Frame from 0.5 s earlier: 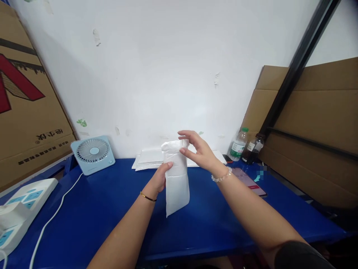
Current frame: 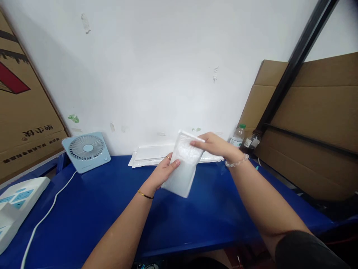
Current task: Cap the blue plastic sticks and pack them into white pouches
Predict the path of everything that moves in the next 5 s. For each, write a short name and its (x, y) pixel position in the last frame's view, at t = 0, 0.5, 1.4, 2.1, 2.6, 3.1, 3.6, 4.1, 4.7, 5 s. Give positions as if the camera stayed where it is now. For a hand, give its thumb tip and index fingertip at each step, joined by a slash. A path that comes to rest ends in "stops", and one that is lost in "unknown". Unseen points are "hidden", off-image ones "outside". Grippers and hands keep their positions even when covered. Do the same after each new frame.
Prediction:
white padded pouch: (183, 164) (201, 153) stops
white padded pouch: (152, 153) (152, 153) (152, 153) (155, 153) (165, 156) (163, 159) (155, 158) (150, 146) (129, 184) (129, 184)
left hand: (179, 159)/(181, 155) (158, 153)/(159, 153) (182, 170)/(182, 170) (181, 168)/(179, 167) (162, 154)/(167, 152) (150, 150)/(151, 145) (149, 146)/(148, 141) (161, 158)/(152, 140) (192, 184)/(189, 172) (192, 186)/(190, 175)
right hand: (193, 144)/(202, 150) (217, 149)/(223, 150) (169, 157)/(166, 153) (174, 152)/(177, 154) (184, 160)/(182, 156) (187, 170)/(186, 167) (191, 174)/(188, 165) (207, 165)/(203, 160) (207, 182)/(200, 173) (203, 171)/(194, 165)

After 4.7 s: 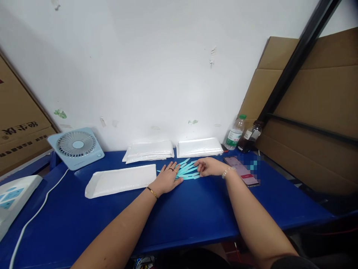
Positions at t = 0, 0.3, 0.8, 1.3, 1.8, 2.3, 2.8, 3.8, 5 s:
blue plastic stick: hidden hidden (182, 174) (178, 172) (176, 166) stops
blue plastic stick: hidden hidden hidden hidden (178, 176) (174, 168) (177, 169) (177, 169) hidden
blue plastic stick: hidden hidden hidden hidden hidden hidden (183, 177) (174, 171) hidden
left hand: (186, 180)/(184, 167) (185, 182)/(185, 170) (179, 177)/(179, 174) (173, 170)/(173, 173) (176, 178)/(175, 177) (170, 168)/(171, 168) (179, 176)/(178, 178) (169, 167)/(168, 170) (180, 175)/(179, 177)
right hand: (202, 177)/(195, 168) (198, 165)/(189, 159) (193, 172)/(191, 170) (191, 170)/(191, 171) (186, 176)/(187, 174) (198, 167)/(198, 166) (194, 175)/(195, 174) (195, 168)/(196, 167) (193, 170)/(195, 169)

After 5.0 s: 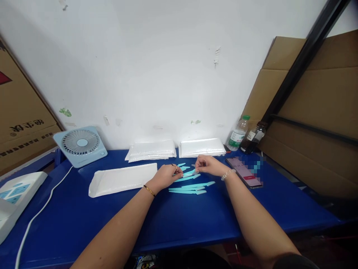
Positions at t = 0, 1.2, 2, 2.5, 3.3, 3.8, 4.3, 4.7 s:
blue plastic stick: (186, 175) (178, 170) hidden hidden hidden hidden hidden hidden
blue plastic stick: (187, 179) (187, 179) (177, 170) hidden hidden hidden hidden hidden
blue plastic stick: (199, 185) (199, 185) (199, 185) (186, 175) hidden hidden hidden hidden
blue plastic stick: (187, 189) (187, 189) (187, 189) (187, 189) (186, 183) (181, 176) hidden hidden
blue plastic stick: (188, 192) (188, 192) (188, 192) (188, 192) (188, 192) (190, 193) (184, 176) (179, 177)
left hand: (182, 174)/(182, 177) (174, 166)/(172, 169) (172, 168)/(173, 168) (187, 176)/(183, 178) (184, 183)/(182, 185) (187, 194)/(186, 187) (180, 175)/(180, 179) (175, 167)/(175, 171)
right hand: (196, 170)/(198, 170) (199, 166)/(200, 164) (203, 173)/(203, 168) (198, 179)/(198, 177) (197, 184)/(198, 183) (202, 167)/(202, 169) (198, 176)/(198, 176) (202, 166)/(203, 167)

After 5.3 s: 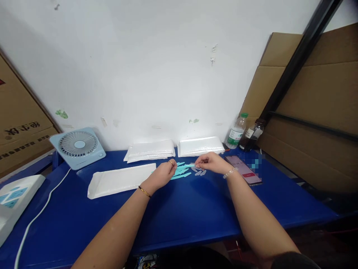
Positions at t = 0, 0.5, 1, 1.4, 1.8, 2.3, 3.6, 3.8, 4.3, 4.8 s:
blue plastic stick: (180, 167) (183, 177) (183, 178) (183, 178) (183, 178) hidden hidden hidden hidden hidden
left hand: (177, 167)/(176, 171) (175, 178)/(176, 176) (175, 170)/(174, 174) (177, 170)/(175, 175) (175, 175)/(175, 172) (174, 168)/(173, 170) (178, 173)/(177, 175) (173, 173)/(174, 173) (173, 168)/(173, 171) (177, 173)/(176, 176)
right hand: (196, 168)/(195, 167) (206, 173)/(203, 171) (200, 168)/(199, 168) (195, 170)/(193, 170) (201, 172)/(198, 170) (197, 168)/(197, 168) (196, 166)/(198, 168) (196, 169)/(196, 169) (194, 166)/(196, 167) (192, 173)/(190, 173)

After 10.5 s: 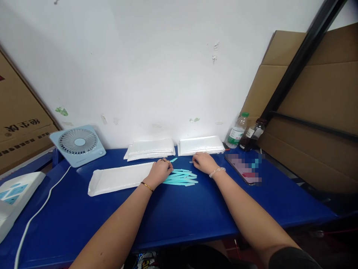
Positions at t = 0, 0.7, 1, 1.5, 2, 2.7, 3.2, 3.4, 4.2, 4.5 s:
blue plastic stick: hidden (176, 163) (177, 162) (178, 171) hidden hidden hidden hidden hidden hidden
clear plastic cap: (191, 162) (189, 157) (188, 157) (188, 172) hidden hidden hidden hidden hidden hidden
clear plastic cap: hidden (199, 165) (199, 165) (199, 165) (189, 164) (185, 168) (187, 158) (187, 157) (186, 158) (184, 164)
left hand: (172, 168)/(172, 170) (171, 165)/(170, 167) (173, 166)/(172, 167) (175, 170)/(174, 172) (166, 163)/(166, 166) (174, 163)/(174, 169) (174, 163)/(174, 168) (174, 163)/(174, 169) (174, 165)/(175, 170) (176, 166)/(177, 172)
right hand: (195, 162)/(195, 164) (191, 160)/(192, 157) (191, 158)/(191, 158) (203, 159)/(196, 157) (194, 164)/(194, 165) (190, 168)/(189, 169) (191, 160)/(191, 158) (191, 160)/(191, 156) (191, 161)/(190, 158) (185, 167)/(185, 163)

